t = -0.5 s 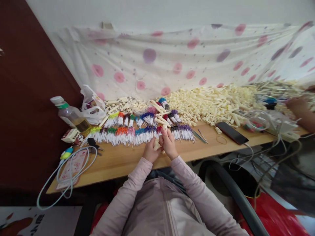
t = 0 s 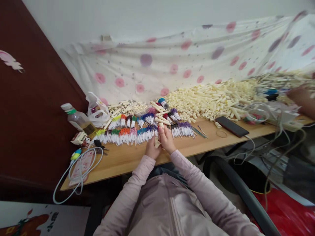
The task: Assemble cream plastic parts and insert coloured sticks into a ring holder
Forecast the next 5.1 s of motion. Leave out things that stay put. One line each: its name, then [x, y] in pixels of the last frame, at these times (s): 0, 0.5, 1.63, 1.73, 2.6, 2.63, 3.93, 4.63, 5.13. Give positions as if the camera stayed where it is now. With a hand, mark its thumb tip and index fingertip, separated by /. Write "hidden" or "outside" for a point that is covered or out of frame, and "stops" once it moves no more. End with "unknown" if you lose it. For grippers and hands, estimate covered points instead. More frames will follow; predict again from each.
cream plastic pen barrel: [158, 142] [155, 142] [157, 141] [158, 139] [158, 140] [159, 139] [134, 100] [160, 134] [157, 135]
cream plastic pen barrel: [156, 142] [153, 144] [155, 142] [156, 140] [154, 141] [154, 140] [132, 101] [152, 132] [147, 132]
cream slotted ring holder: [161, 126] [177, 120] [164, 124] [163, 124] [179, 116] [179, 115] [178, 127] [172, 131] [166, 141]
left hand: [162, 145]/[159, 143] [162, 142]/[161, 145] [163, 143]/[161, 142] [162, 144]/[161, 138] [164, 139]/[166, 145] [163, 137]/[166, 145] [137, 101]/[135, 100] [164, 136]/[162, 134] [160, 135]/[158, 133]
right hand: [159, 127]/[160, 131] [179, 118]/[175, 124] unknown

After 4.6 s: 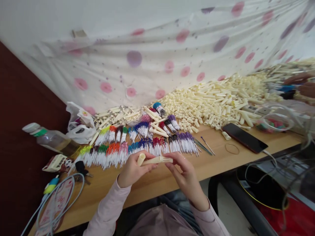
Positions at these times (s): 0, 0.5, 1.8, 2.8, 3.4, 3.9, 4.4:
cream plastic pen barrel: [152, 161] [147, 165] hidden [165, 166] [162, 168] [160, 169] [160, 167]
cream plastic pen barrel: [141, 159] [132, 161] [145, 160] [150, 170] [147, 158] [143, 164] [151, 176]
cream slotted ring holder: [166, 160] [160, 170] hidden [162, 173] [159, 175] [158, 177] [157, 171]
left hand: [157, 165]/[155, 160] [151, 166]/[149, 162] [159, 161]/[161, 161] [160, 168]/[170, 177] [162, 157]/[163, 156] [153, 159]/[157, 163] [162, 171]/[161, 182]
right hand: [167, 163]/[163, 157] [160, 174]/[157, 168] [150, 163]/[155, 170] [172, 139]/[178, 151] [150, 157]/[152, 165] [160, 146]/[164, 153] [168, 141]/[172, 154]

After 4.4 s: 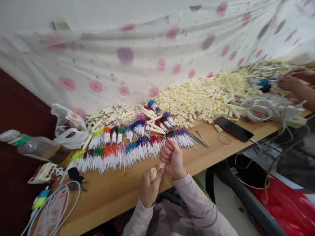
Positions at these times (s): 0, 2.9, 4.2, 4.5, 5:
cream plastic pen barrel: [153, 174] hidden [162, 177] [161, 180] [162, 177]
cream slotted ring holder: hidden hidden [160, 168] [155, 167] [175, 228]
right hand: [168, 138]/[173, 150] [168, 120]/[166, 120] [159, 169]/[154, 160] [151, 166]/[149, 170] [165, 148]/[168, 162]

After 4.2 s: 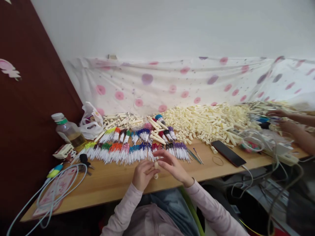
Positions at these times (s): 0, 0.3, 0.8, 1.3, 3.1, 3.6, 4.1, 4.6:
cream plastic pen barrel: [156, 173] [155, 174] [156, 174] [164, 171] hidden [153, 174] [160, 169] [159, 161]
cream slotted ring holder: [156, 165] [152, 164] [159, 215] [166, 208] hidden hidden [155, 174] [152, 160]
left hand: [159, 167]/[158, 167] [154, 173]/[154, 163] [149, 166]/[152, 166] [163, 209]/[166, 208] [159, 159]/[161, 160] [156, 155]/[158, 155] [158, 170]/[165, 181] [159, 167]/[159, 174]
right hand: [155, 163]/[152, 157] [150, 158]/[147, 163] [163, 150]/[163, 163] [172, 151]/[175, 162] [148, 156]/[147, 162] [145, 157]/[148, 164] [169, 144]/[171, 155] [166, 142]/[170, 153]

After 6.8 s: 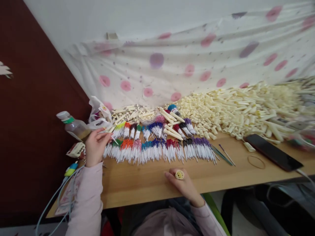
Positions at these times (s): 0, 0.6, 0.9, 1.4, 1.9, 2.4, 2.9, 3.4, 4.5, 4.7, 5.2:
cream plastic pen barrel: [178, 175] [178, 184] [176, 182] [176, 181] [174, 180] [173, 179] [172, 180] [173, 180] [176, 184] stops
cream slotted ring holder: [180, 174] [178, 183] [177, 180] [177, 179] [175, 179] [174, 178] [173, 180] [173, 180] [175, 183] stops
white stick with yellow tip: [114, 139] [179, 183] [178, 181] [178, 181] hidden hidden hidden hidden hidden hidden hidden
white stick with dark tip: hidden hidden hidden hidden hidden hidden hidden [105, 141] [176, 190] [177, 186] [177, 183]
left hand: [112, 135]/[107, 129] [167, 190]/[179, 185] [171, 189]/[187, 186] [172, 188]/[187, 185] [167, 180]/[170, 166] [105, 146]/[105, 146] [109, 145]/[106, 146] [106, 140]/[104, 139] [165, 195]/[172, 194] [168, 196]/[177, 194] [168, 192]/[177, 188]
right hand: [165, 172]/[178, 181] [165, 179]/[179, 188] stops

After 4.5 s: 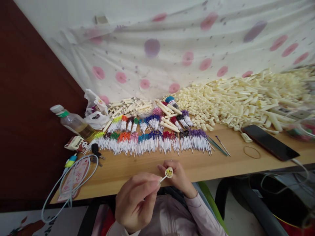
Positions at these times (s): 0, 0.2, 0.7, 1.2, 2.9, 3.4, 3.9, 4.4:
white stick with dark tip: [163, 178] [165, 175] [165, 173] [166, 171] hidden hidden hidden hidden
white stick with green tip: hidden hidden hidden hidden [146, 156] [146, 169] [146, 185] [165, 175]
left hand: [153, 184]/[157, 182] [156, 184]/[163, 182] [158, 181]/[164, 177] [160, 179]/[167, 175] [132, 169]/[129, 148] unknown

